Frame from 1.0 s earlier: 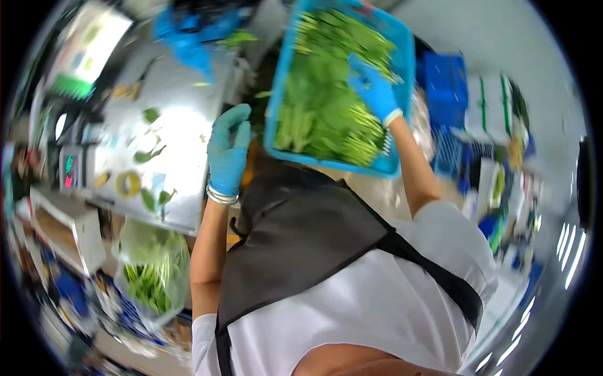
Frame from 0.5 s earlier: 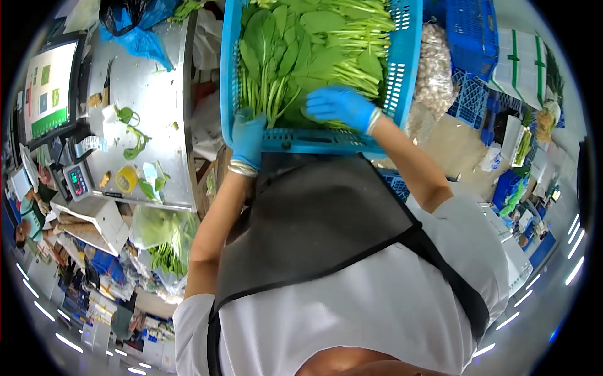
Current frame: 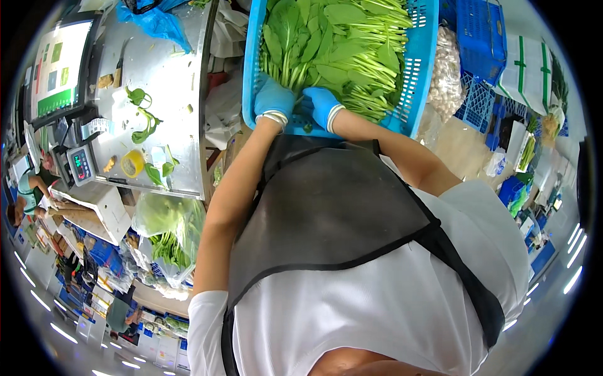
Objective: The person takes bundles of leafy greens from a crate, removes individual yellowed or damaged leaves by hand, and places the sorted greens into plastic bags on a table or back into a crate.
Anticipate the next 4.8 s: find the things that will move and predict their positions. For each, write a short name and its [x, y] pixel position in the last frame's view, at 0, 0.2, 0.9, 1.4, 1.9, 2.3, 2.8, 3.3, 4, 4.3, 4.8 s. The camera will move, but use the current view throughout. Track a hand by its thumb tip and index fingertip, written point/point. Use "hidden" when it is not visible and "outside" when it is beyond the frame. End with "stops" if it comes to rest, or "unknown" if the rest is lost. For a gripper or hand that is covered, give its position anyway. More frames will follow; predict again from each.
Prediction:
large bunch of leafy greens: [290, 49] [289, 47] [288, 60] [288, 42] [289, 42] [288, 43] [298, 45] [232, 16] [148, 138] [154, 131] [161, 131]
small leafy green sprig: hidden hidden hidden hidden hidden hidden hidden hidden [157, 110] [180, 90] [181, 93]
left hand: [287, 88]/[277, 89] [292, 93]/[281, 88] [237, 102]/[237, 94] [285, 85]/[282, 71] [295, 81]/[270, 67] [291, 77]/[263, 64] [293, 62]/[293, 65] [229, 105]/[187, 70] [158, 150]/[162, 124] [179, 136]/[174, 124] [194, 140]/[184, 134]
right hand: [301, 90]/[298, 92] [301, 89]/[296, 93] [277, 85]/[272, 88] [280, 85]/[270, 91] [283, 73]/[264, 86] [282, 75]/[265, 84] [320, 61]/[296, 69] [269, 80]/[261, 77] [167, 135]/[160, 122] [191, 95]/[201, 82] [184, 99]/[192, 98]

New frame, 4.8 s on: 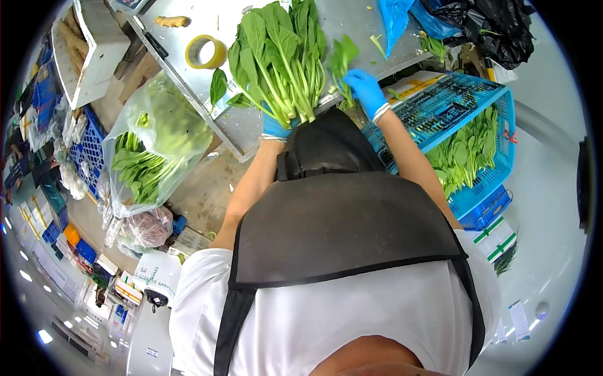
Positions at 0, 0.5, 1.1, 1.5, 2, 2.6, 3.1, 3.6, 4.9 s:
large bunch of leafy greens: [280, 61] [290, 51] [295, 52] [293, 51] [334, 36] [392, 28] [328, 46] [323, 36] [271, 48]
small leafy green sprig: [341, 64] [333, 50] [347, 54] stops
left hand: [303, 107]/[295, 89] [297, 85]/[303, 76] [306, 87]/[310, 76] [301, 88]/[306, 78] [359, 102]/[327, 59] [323, 76]/[315, 67] [324, 66]/[345, 67] [336, 66]/[346, 58] [290, 83]/[301, 68]
right hand: [342, 74]/[340, 78] [329, 72]/[329, 63] [362, 72]/[357, 70] [379, 75]/[395, 64] [353, 75]/[338, 65] [410, 64]/[378, 51] [357, 79]/[355, 99] [367, 90]/[368, 89] [376, 67]/[370, 58]

